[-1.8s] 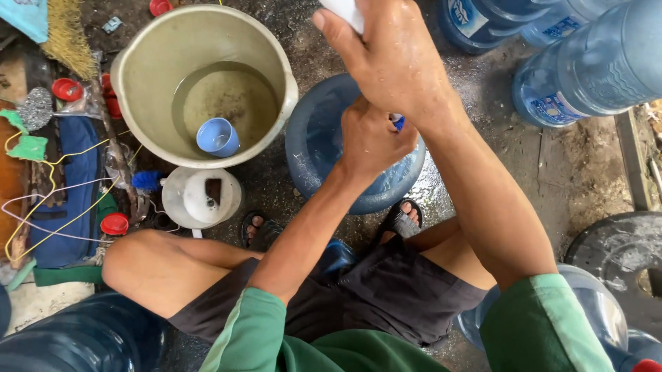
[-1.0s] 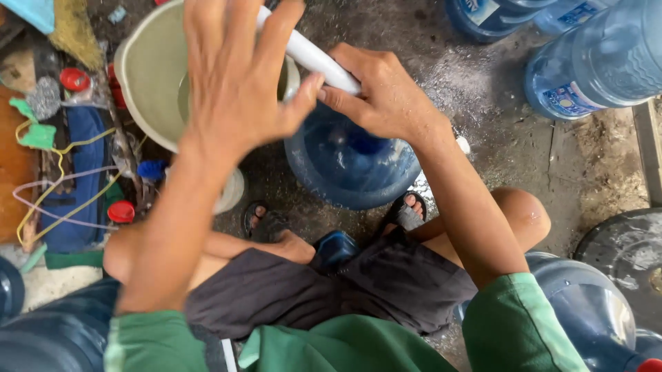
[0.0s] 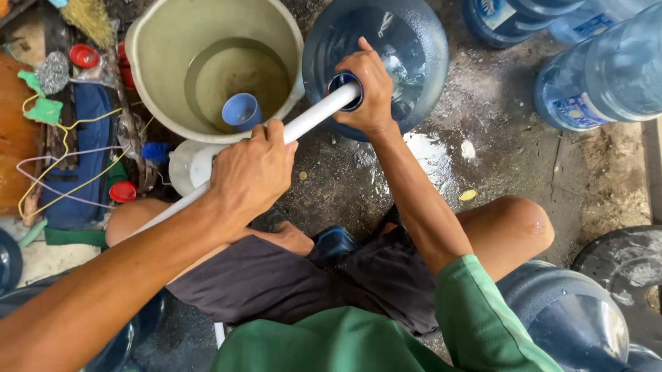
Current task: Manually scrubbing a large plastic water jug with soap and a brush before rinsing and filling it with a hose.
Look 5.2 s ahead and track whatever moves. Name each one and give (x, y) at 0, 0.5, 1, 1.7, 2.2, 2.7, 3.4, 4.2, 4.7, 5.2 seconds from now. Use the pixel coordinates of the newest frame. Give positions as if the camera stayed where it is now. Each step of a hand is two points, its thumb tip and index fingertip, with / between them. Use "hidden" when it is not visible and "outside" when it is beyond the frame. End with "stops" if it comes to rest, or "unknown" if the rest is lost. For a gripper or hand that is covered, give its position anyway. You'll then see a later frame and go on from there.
large blue water jug with red label: (378, 64) (369, 72) (369, 65) (371, 90) (374, 91) (371, 82) (366, 75) (370, 77) stops
long white-handled brush with blue bristles: (284, 134) (288, 176) (300, 213) (311, 226) (318, 224) (329, 216) (327, 204) stops
left hand: (289, 142)/(270, 137) (309, 162)/(293, 161) (327, 160)/(318, 167) (309, 228)/(309, 239) (310, 208)/(314, 233) (327, 193)/(328, 218) (330, 181)/(332, 204) stops
right hand: (326, 88)/(336, 73) (317, 115)/(324, 93) (344, 164)/(368, 130) (315, 163)/(316, 167) (321, 172)/(325, 173) (334, 162)/(335, 163) (336, 152)/(337, 152) stops

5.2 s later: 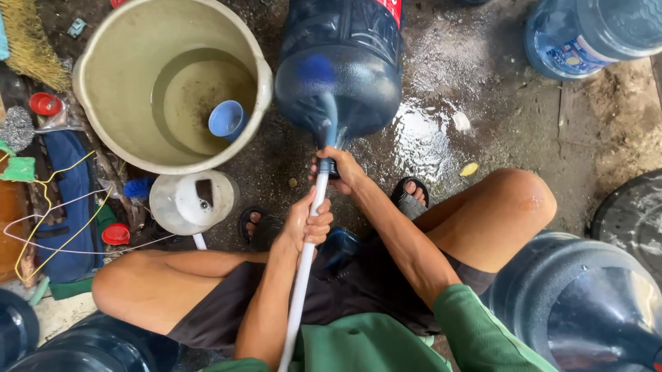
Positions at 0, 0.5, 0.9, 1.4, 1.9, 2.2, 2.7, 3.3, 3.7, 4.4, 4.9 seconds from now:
left hand: (311, 184)/(316, 210) (314, 182)/(317, 208) (309, 189)/(316, 214) (312, 187)/(317, 214) (316, 198)/(319, 223) (315, 201)/(317, 227) (317, 206)/(321, 229) (326, 196)/(324, 209) (333, 207)/(323, 204) (338, 215)/(327, 210) (333, 212)/(326, 210)

